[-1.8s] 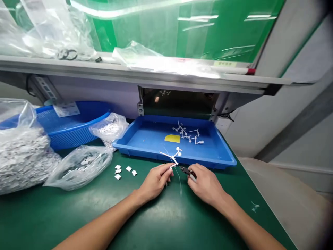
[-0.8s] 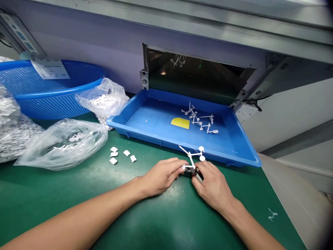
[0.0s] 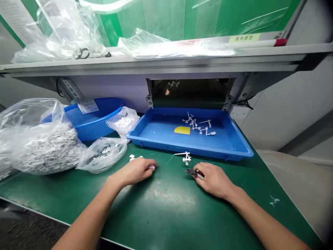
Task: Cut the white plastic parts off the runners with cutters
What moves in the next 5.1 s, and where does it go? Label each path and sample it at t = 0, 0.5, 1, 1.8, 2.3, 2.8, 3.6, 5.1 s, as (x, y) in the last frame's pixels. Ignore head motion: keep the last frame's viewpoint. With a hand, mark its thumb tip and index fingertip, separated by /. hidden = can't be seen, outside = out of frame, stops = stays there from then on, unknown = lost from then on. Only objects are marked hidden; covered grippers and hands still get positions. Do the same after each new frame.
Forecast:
small side cutters: (195, 174) (203, 162) (209, 157) (201, 170) (200, 164) (197, 171) (210, 158) (193, 177)
white plastic runner: (186, 157) (187, 163) (185, 151) (195, 156) (194, 159) (190, 165) (181, 177) (180, 163)
rectangular white plastic part: (152, 167) (137, 164) stops
round white plastic part: hidden hidden hidden (191, 160) (188, 158) (77, 137) hidden hidden
round white plastic part: hidden hidden hidden hidden hidden hidden (177, 184) (181, 173)
left hand: (156, 170)/(158, 169) (188, 159)/(185, 164) (189, 160)/(188, 159) (191, 164)/(192, 161) (191, 161)/(192, 158) (86, 140)/(91, 139) (170, 161)/(167, 166) (183, 176)/(185, 173)
right hand: (198, 176)/(198, 176) (201, 166)/(200, 166) (205, 162)/(203, 162) (200, 172)/(197, 170) (197, 167)/(199, 173) (199, 174)/(196, 160) (203, 165)/(201, 163) (196, 181)/(193, 179)

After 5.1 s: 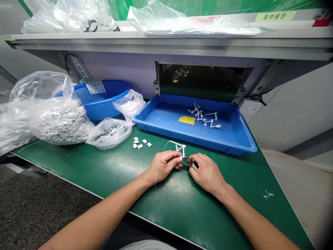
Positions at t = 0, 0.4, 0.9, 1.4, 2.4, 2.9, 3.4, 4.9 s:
small side cutters: (191, 162) (190, 164) (193, 165) (191, 162) (189, 156) (210, 151) (207, 152) (200, 152)
white plastic runner: (180, 149) (176, 149) (166, 145) (168, 142) hidden hidden hidden hidden
white plastic runner: (211, 124) (211, 124) (211, 124) (211, 124) (220, 109) (199, 132) (190, 136) (188, 148)
rectangular white plastic part: hidden hidden hidden hidden hidden hidden (186, 143) (164, 151)
round white plastic part: (181, 158) (180, 159) (152, 130) hidden hidden hidden hidden hidden
left hand: (182, 160)/(184, 158) (180, 160)/(183, 158) (152, 130)/(153, 126) (163, 137)/(159, 137) (221, 122)/(221, 122) (197, 126)/(193, 133) (188, 145)/(189, 148) (167, 152)/(168, 154)
right hand: (194, 167)/(191, 164) (194, 168)/(192, 168) (196, 168)/(193, 167) (195, 166)/(193, 164) (192, 163)/(194, 158) (205, 153)/(205, 137) (200, 153)/(199, 143) (200, 156)/(201, 160)

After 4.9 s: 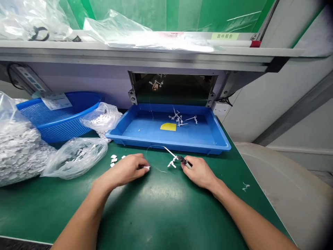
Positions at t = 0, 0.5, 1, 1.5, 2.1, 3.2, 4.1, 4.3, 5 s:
small side cutters: (184, 161) (185, 162) (183, 163) (183, 167) (182, 169) (186, 164) stops
white plastic runner: (172, 159) (169, 163) (159, 170) (173, 167) (177, 169) (167, 191) (167, 190) (176, 193) (180, 192)
rectangular white plastic part: (147, 167) (143, 167) (140, 166) (137, 165) stops
round white plastic part: hidden hidden (153, 165) (169, 161) (170, 164) (160, 155) hidden hidden hidden
round white plastic part: hidden hidden (160, 163) (175, 158) (176, 160) (163, 186) (163, 184) (170, 196) (167, 177)
left hand: (150, 168)/(152, 169) (168, 168)/(161, 167) (156, 168)/(154, 167) (172, 164)/(174, 161) (172, 168)/(175, 165) (158, 157)/(159, 153) (159, 186)/(168, 183) (161, 189)/(174, 183) (174, 201)/(181, 202)
right hand: (185, 165)/(186, 169) (185, 165)/(184, 168) (184, 167)/(187, 170) (183, 170)/(181, 168) (182, 172)/(177, 168) (187, 168)/(186, 170) (185, 170)/(184, 167) stops

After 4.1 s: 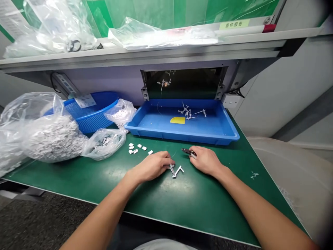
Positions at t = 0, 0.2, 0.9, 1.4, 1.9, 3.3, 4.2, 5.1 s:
small side cutters: (190, 153) (189, 152) (190, 151) (189, 151) (186, 156) (162, 150) (233, 133) (195, 153)
white plastic runner: (175, 171) (183, 173) (187, 173) (174, 143) (175, 144) (166, 142) hidden hidden
white plastic runner: hidden hidden hidden hidden hidden hidden (176, 106) (190, 139)
round white plastic part: (172, 165) (178, 175) (176, 160) (174, 150) (177, 151) hidden hidden hidden
left hand: (168, 166)/(176, 165) (170, 168)/(182, 165) (181, 179)/(187, 180) (176, 151)/(176, 150) (177, 154)/(180, 151) (106, 97)/(108, 99) (180, 113)/(177, 115) (187, 149)/(189, 146)
right hand: (192, 156)/(191, 154) (192, 156)/(191, 154) (193, 155)/(192, 153) (191, 154)/(190, 154) (189, 160)/(186, 157) (168, 155)/(166, 149) (230, 134)/(227, 128) (196, 155)/(191, 149)

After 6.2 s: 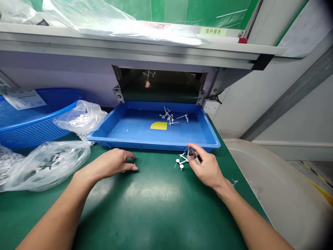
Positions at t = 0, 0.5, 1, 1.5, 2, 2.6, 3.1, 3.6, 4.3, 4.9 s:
small side cutters: (195, 155) (216, 150) (184, 165) (181, 169) (182, 161) (189, 160) (190, 162) (188, 157) (181, 163) (181, 164)
white plastic runner: (182, 160) (186, 158) (172, 164) (177, 169) (174, 189) (174, 189) (174, 189) (176, 193) (170, 149) (170, 151)
round white plastic part: hidden hidden (165, 160) (168, 164) (170, 158) (93, 139) hidden hidden hidden hidden
round white plastic part: hidden hidden (168, 153) (175, 158) (176, 197) (176, 197) (176, 197) (173, 177) (171, 157) (172, 158)
left hand: (136, 165)/(135, 161) (191, 169)/(179, 168) (166, 162)/(167, 160) (170, 167)/(171, 166) (171, 162)/(172, 161) (90, 138)/(90, 131) (49, 149)/(51, 145) (179, 194)/(187, 197) (169, 157)/(168, 157) (171, 160)/(169, 159)
right hand: (191, 157)/(188, 146) (205, 150)/(202, 146) (184, 166)/(178, 161) (180, 171)/(174, 165) (184, 164)/(181, 164) (191, 164)/(187, 158) (189, 164)/(187, 157) (190, 162)/(188, 156) (184, 167)/(178, 162) (183, 168)/(178, 163)

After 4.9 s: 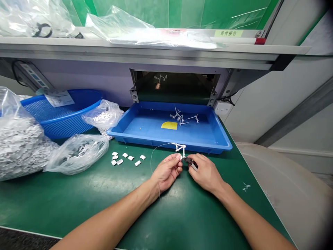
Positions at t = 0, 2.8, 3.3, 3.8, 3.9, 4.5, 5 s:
small side cutters: (190, 162) (198, 166) (198, 165) (198, 164) (197, 163) (170, 163) (174, 166)
white plastic runner: hidden hidden hidden (161, 82) (160, 105) (158, 142) (164, 151)
left hand: (181, 157)/(179, 156) (156, 81)/(155, 82) (155, 79)/(154, 80) (161, 92)/(161, 94) (164, 113)/(163, 118) (153, 156)/(161, 151) (157, 162)/(165, 158)

